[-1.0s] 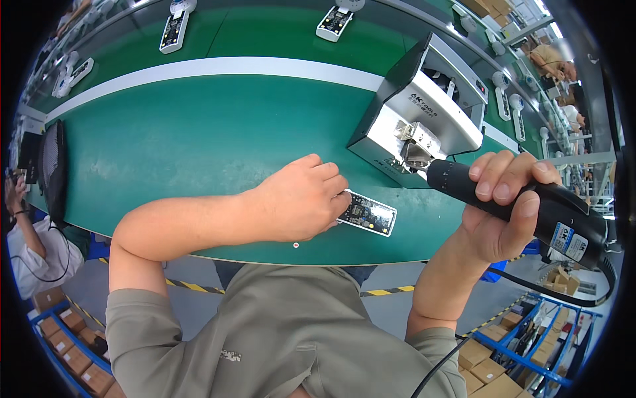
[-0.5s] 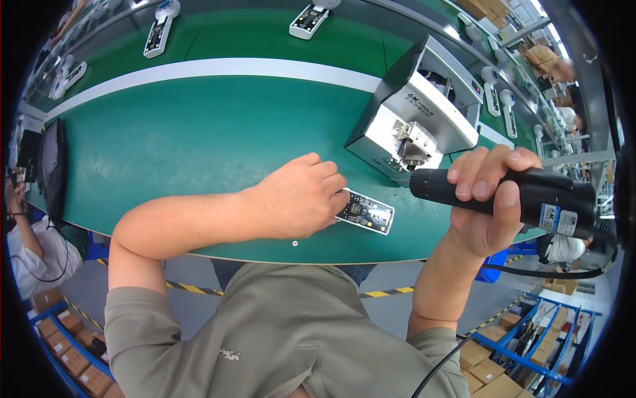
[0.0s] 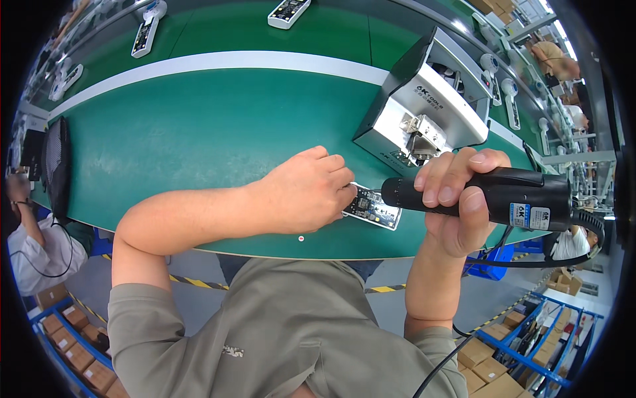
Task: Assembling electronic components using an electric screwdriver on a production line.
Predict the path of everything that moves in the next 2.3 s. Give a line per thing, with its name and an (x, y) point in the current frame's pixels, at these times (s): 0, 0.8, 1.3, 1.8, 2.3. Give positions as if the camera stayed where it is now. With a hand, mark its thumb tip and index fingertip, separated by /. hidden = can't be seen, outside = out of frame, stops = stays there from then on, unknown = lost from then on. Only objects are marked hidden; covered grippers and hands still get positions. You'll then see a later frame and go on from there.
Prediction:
black electric screwdriver: (479, 196) (465, 187) (519, 198) (507, 223) (489, 247)
right hand: (472, 196)/(481, 154) (448, 194)/(465, 158) (515, 185)/(536, 165) (514, 222)/(528, 180) (487, 255)/(500, 218)

